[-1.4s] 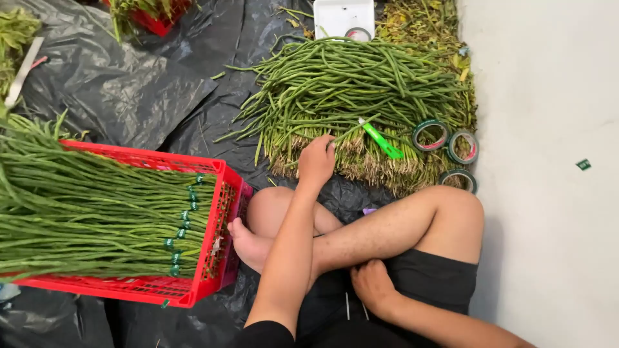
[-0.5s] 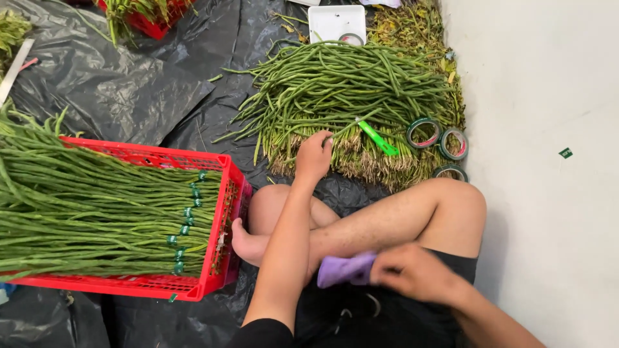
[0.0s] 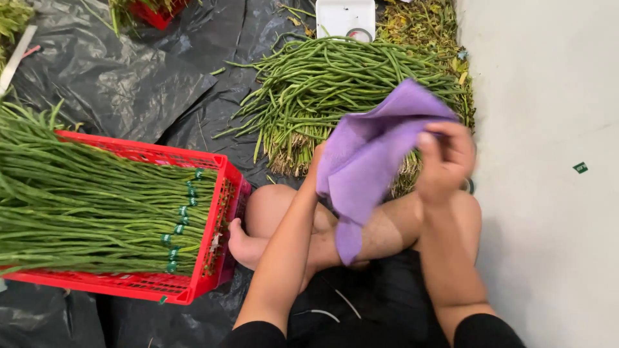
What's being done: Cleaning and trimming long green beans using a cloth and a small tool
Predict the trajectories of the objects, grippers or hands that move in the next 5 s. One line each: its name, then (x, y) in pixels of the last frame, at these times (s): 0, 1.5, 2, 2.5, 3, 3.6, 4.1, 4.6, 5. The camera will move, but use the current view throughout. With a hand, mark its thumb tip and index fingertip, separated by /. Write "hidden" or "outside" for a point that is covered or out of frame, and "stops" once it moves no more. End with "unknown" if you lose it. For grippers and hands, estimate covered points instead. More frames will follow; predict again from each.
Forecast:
purple cloth: (372, 155) (356, 163) (357, 164) (360, 164) (368, 163) (382, 161) (391, 158) (398, 158) (400, 158)
long green bean: hidden (376, 108) (380, 105) (398, 113) (408, 131) (405, 143) (403, 144) (396, 145) (395, 146)
left hand: (345, 144)/(351, 137) (351, 139)/(358, 130) (356, 143)/(358, 137) (368, 150)/(365, 145) (376, 154)/(375, 148) stops
right hand: (419, 135)/(426, 132) (367, 147)/(391, 118) (365, 142)/(388, 119) (373, 143)/(395, 123) (394, 142)/(424, 129) (419, 138)/(452, 127) (431, 137)/(462, 127) (440, 136)/(471, 129) (444, 136)/(474, 128)

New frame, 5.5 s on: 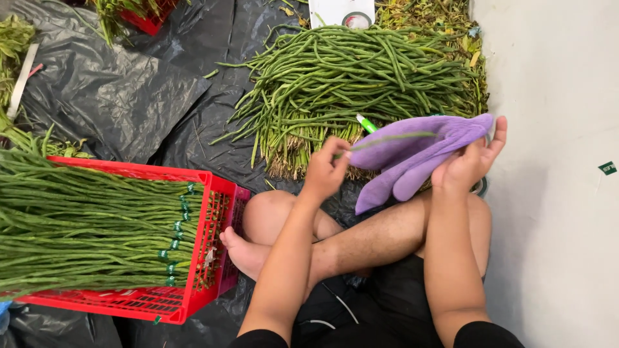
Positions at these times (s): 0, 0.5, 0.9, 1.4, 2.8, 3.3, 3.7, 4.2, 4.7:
purple cloth: (416, 155) (383, 160) (367, 160) (366, 158) (385, 163) (458, 244) (419, 244) (377, 245) (377, 245)
long green bean: (387, 139) (365, 124) (382, 107) (359, 138) (235, 134) (265, 106) (280, 112) (289, 118) (303, 144)
left hand: (347, 152)/(352, 150) (343, 146)/(349, 138) (360, 161)/(364, 150) (351, 145)/(354, 142) (236, 133)/(238, 127) (232, 137)/(233, 130) (237, 135)/(237, 127) (246, 134)/(245, 125) (269, 132)/(266, 120)
right hand: (475, 131)/(503, 121) (415, 129)/(416, 129) (374, 142)/(372, 138) (370, 143)/(370, 150) (415, 148)/(405, 133) (511, 213)/(489, 186) unknown

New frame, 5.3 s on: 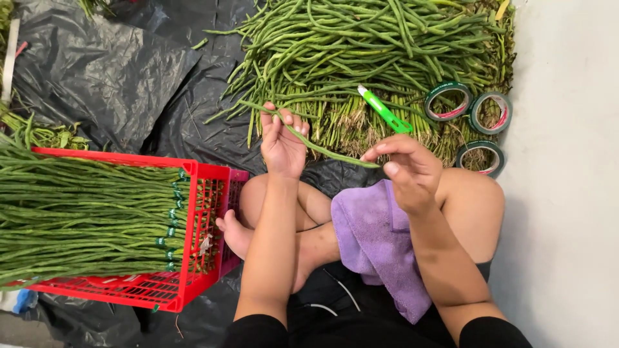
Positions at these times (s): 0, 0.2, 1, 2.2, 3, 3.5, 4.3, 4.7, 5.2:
long green bean: (309, 144) (309, 144) (299, 107) (326, 180) stops
long green bean: hidden hidden hidden hidden (325, 142) (333, 131) (340, 137) (341, 137) (320, 132)
left hand: (274, 117)/(269, 107) (273, 118)/(268, 107) (282, 116)/(282, 103) (314, 118)/(313, 113) (322, 111)/(325, 109) (323, 119)/(321, 113) (340, 139)/(338, 133) (342, 140)/(341, 133) (317, 116)/(322, 106)
right hand: (385, 166)/(379, 154) (374, 171)/(388, 148) (374, 136)/(377, 125) (385, 129)/(382, 123) (376, 128)/(373, 123) (339, 153)/(337, 138) (339, 153)/(338, 150) (340, 149)/(340, 145) (391, 126)/(401, 107)

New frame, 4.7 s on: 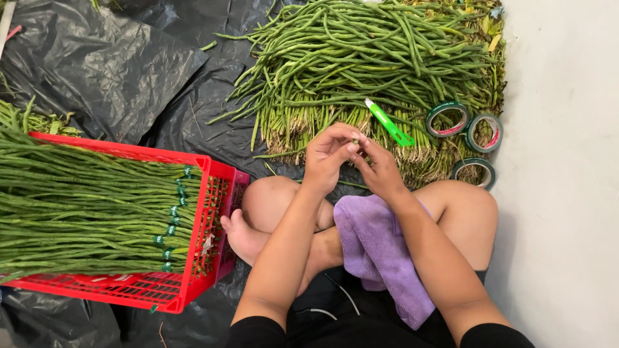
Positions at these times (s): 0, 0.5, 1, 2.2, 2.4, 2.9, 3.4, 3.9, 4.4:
green utility knife: (389, 124) (386, 119) (385, 113) (370, 131) (381, 128) (367, 132) (367, 128) (392, 116) (381, 131)
long green bean: (354, 142) (333, 136) (328, 147) (328, 123) (321, 122) (335, 122) (330, 121) (323, 128) (327, 124)
left hand: (357, 144)/(356, 137) (332, 120)/(338, 111) (324, 115)/(332, 109) (331, 117)/(333, 112) (325, 115)/(328, 110) (341, 121)/(343, 117) (335, 119)/(339, 115) (326, 117)/(329, 113) (334, 120)/(335, 116)
right hand: (349, 154)/(349, 151) (389, 138)/(398, 121) (387, 131)/(381, 125) (384, 136)/(373, 130) (391, 134)/(381, 128) (380, 139)/(369, 131) (382, 134)/(374, 128) (397, 124)/(394, 120) (390, 136)/(379, 127)

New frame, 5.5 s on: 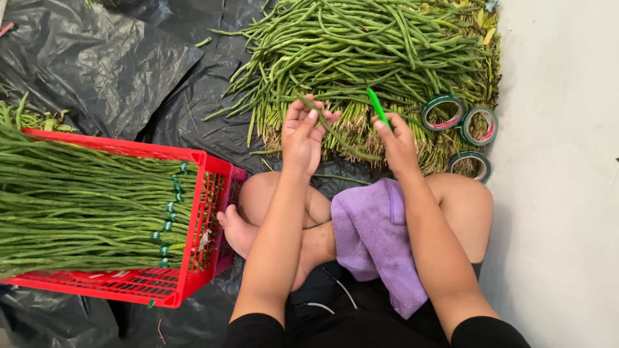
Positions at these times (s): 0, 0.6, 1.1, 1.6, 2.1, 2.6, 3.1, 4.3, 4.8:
green utility knife: (378, 109) (357, 130) (371, 120) (386, 120) (361, 132) (360, 132) (361, 131) (382, 122) (384, 121)
long green bean: (327, 127) (320, 121) (329, 115) (333, 110) (346, 93) (359, 99) (362, 96) (325, 119) (333, 121)
left hand: (314, 112)/(310, 96) (303, 110)/(298, 96) (327, 115)/(329, 104) (352, 122)/(358, 112) (325, 112)/(331, 105) (331, 114)/(337, 110) (331, 118)/(340, 113) (333, 125)/(322, 120) (326, 131)/(317, 125)
right hand: (376, 125)/(372, 122) (347, 154)/(349, 142) (357, 141)/(358, 133) (362, 136)/(367, 128) (361, 138)/(356, 138) (362, 137)/(355, 139) (364, 136)/(357, 140) (385, 130)/(384, 118) (384, 127)/(384, 117)

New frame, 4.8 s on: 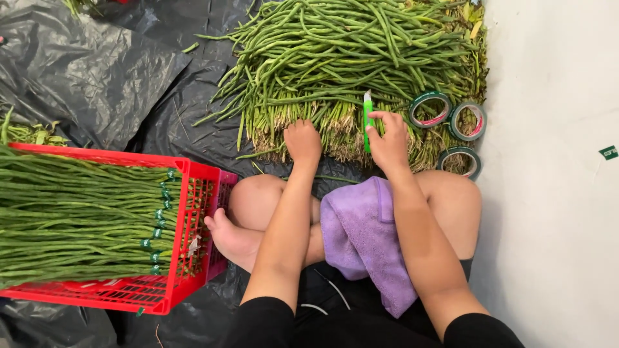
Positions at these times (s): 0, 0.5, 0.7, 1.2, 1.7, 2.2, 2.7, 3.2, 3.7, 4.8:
long green bean: (320, 121) (328, 124) (353, 135) (272, 116) (280, 114) (295, 115) (308, 116) (322, 141) (371, 118) (375, 117)
left hand: (315, 131)/(305, 125) (339, 128)/(334, 125) (352, 144)/(349, 141) (282, 110)/(283, 117) (288, 112)/(289, 118) (299, 132)/(291, 125) (307, 122)/(306, 124) (332, 131)/(329, 133) (346, 145)/(344, 139) (356, 129)/(360, 122)
right hand: (370, 127)/(369, 116) (364, 124)/(368, 118) (371, 124)/(370, 120) (365, 156)/(362, 156) (379, 121)/(375, 117) (360, 135)/(355, 130) (362, 135)/(358, 129) (357, 130)/(352, 126) (376, 116)/(372, 113) (365, 126)/(367, 117)

